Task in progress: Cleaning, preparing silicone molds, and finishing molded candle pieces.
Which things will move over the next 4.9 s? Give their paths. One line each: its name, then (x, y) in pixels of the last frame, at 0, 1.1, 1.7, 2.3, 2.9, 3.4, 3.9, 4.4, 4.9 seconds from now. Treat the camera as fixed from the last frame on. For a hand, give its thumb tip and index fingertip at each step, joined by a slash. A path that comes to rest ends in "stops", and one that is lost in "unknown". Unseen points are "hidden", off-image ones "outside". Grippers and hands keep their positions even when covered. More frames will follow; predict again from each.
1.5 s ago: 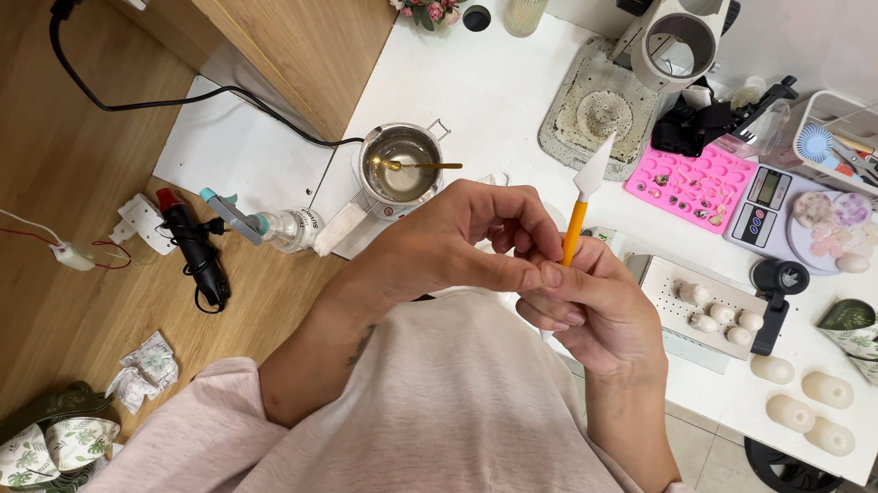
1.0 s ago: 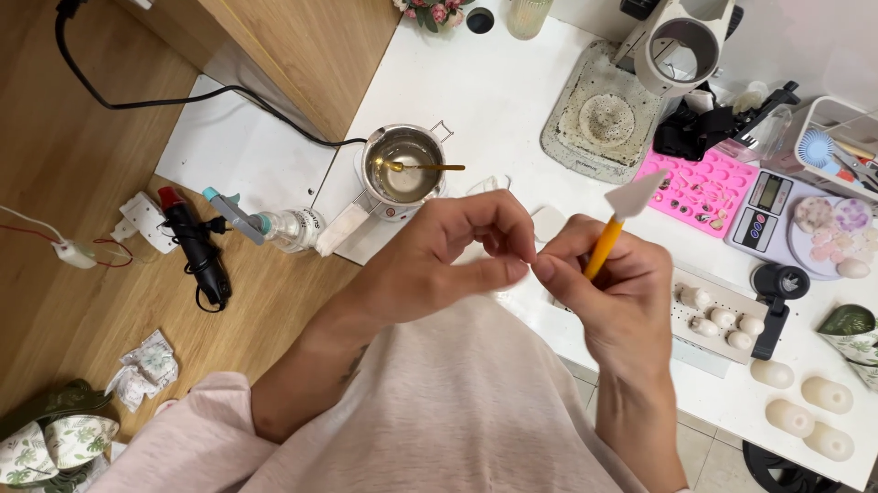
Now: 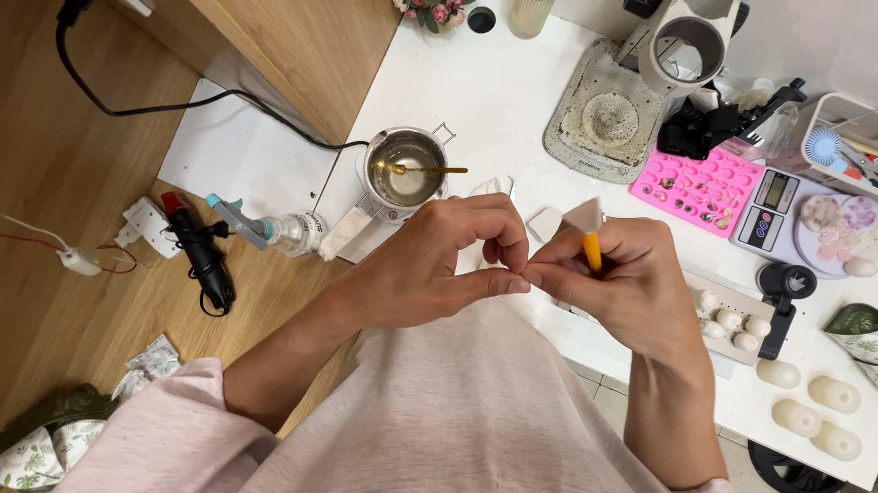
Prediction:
yellow double-ended sculpting tool: (593, 255) (605, 224) (587, 221) (605, 237) (589, 231) (600, 246) (586, 234) (563, 267) (543, 275)
left hand: (529, 296)/(509, 279) (543, 233)/(528, 220) (544, 234)/(532, 223) (537, 247)/(524, 236) (529, 257)/(518, 253) (524, 254)/(516, 244) (525, 261)/(512, 255) (487, 229)/(481, 222) (482, 228)/(476, 220)
right hand: (537, 274)/(537, 262) (554, 216)/(547, 226) (564, 215)/(551, 227) (553, 226)/(548, 230) (542, 232)/(543, 228) (536, 239)/(545, 227) (534, 239)/(539, 233) (549, 268)/(538, 255) (530, 285)/(512, 268)

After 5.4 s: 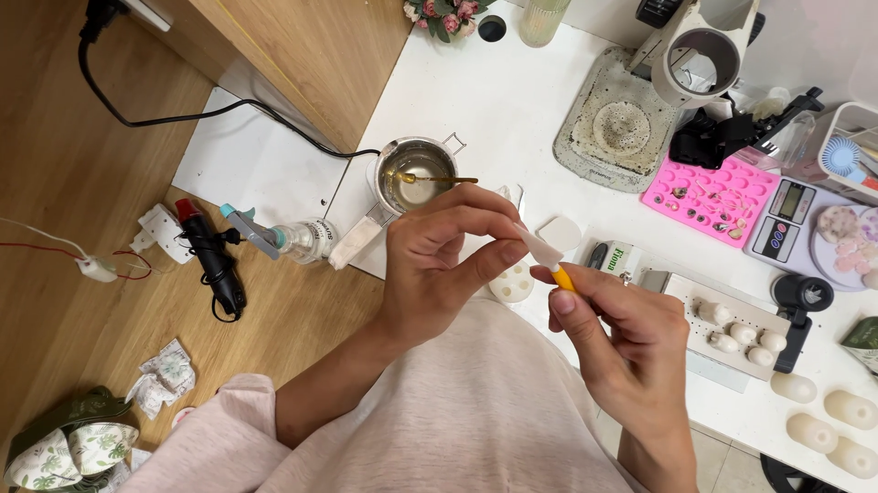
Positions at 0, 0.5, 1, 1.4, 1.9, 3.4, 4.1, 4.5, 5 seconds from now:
yellow double-ended sculpting tool: (568, 286) (591, 293) (609, 273) (575, 231) (575, 185) (575, 185) (575, 185) (575, 185) hidden
white silicone petal mold, top half: (560, 234) (560, 234) (560, 234) (560, 234) (560, 234) (560, 234) (552, 226) (557, 217) (561, 209)
white silicone petal mold, veined bottom half: hidden hidden hidden hidden hidden hidden hidden (556, 224) (528, 210)
left hand: (518, 252)/(517, 238) (499, 237)/(498, 242) (427, 299)/(424, 293) (367, 353)/(386, 287) (426, 329)/(425, 304) (519, 247)/(555, 216) (492, 249)/(523, 217) (489, 250)/(502, 233) (502, 168)/(551, 181)
right hand: (557, 290)/(545, 269) (575, 299)/(566, 275) (591, 272)/(584, 255) (572, 246)/(578, 215) (562, 217)/(563, 203) (541, 253)/(566, 214) (537, 254)/(576, 205) (539, 237)/(576, 211) (539, 245)/(564, 174)

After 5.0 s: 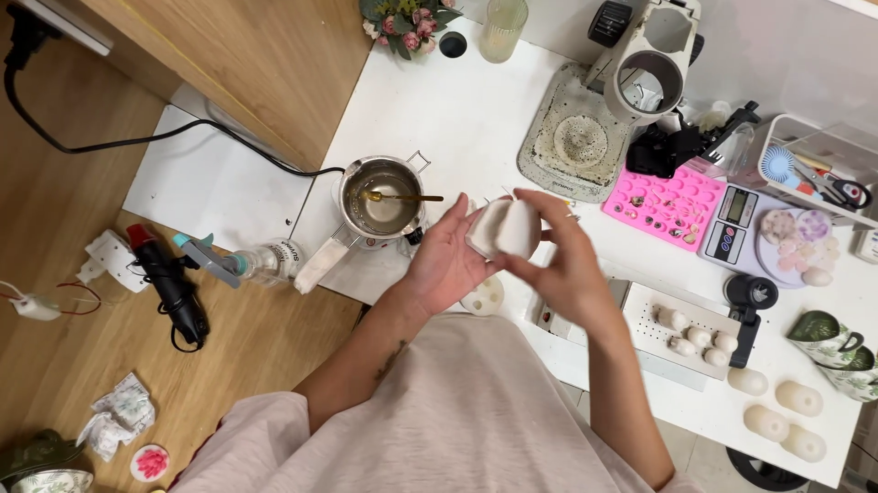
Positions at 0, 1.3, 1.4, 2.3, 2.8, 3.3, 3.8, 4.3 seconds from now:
yellow double-ended sculpting tool: hidden (574, 202) (575, 191) (565, 214) (662, 133) (649, 84) (655, 88) (659, 87)
white silicone petal mold, top half: (519, 229) (519, 254) stops
white silicone petal mold, veined bottom half: (488, 230) (379, 205) (369, 203) (388, 166) (402, 184) (404, 208) (408, 206) (412, 204)
left hand: (460, 192)/(509, 200) (338, 192)/(380, 172) (327, 195)/(368, 174) (335, 154)/(371, 102) (333, 153)/(399, 116) (348, 178)/(435, 154) (353, 177)/(438, 150) (355, 170)/(439, 151)
right hand: (499, 264)/(519, 196) (534, 226)/(539, 201) (552, 210)/(547, 190) (559, 193)/(562, 147) (575, 171)/(556, 137) (528, 124)/(512, 142) (517, 132)/(508, 146) (522, 120)/(514, 134)

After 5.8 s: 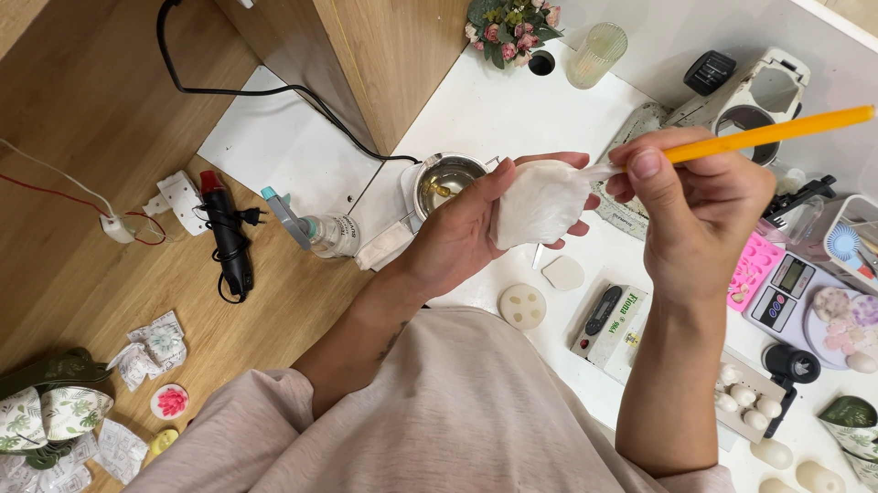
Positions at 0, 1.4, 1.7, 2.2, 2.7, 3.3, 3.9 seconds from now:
yellow double-ended sculpting tool: (761, 136) (699, 114) (703, 124) (707, 128) (705, 133) (711, 145) (702, 148)
white silicone petal mold, veined bottom half: (539, 203) (525, 195) (520, 187) stops
left hand: (506, 157)/(579, 165) (489, 143)/(559, 158) (482, 139)/(553, 149) (480, 138)/(551, 145) stops
right hand: (652, 151)/(634, 161) (621, 142)/(610, 155) (632, 146)/(618, 158) (633, 145)/(621, 156) (629, 148)/(617, 156) (637, 148)/(622, 153) (626, 153)/(610, 157)

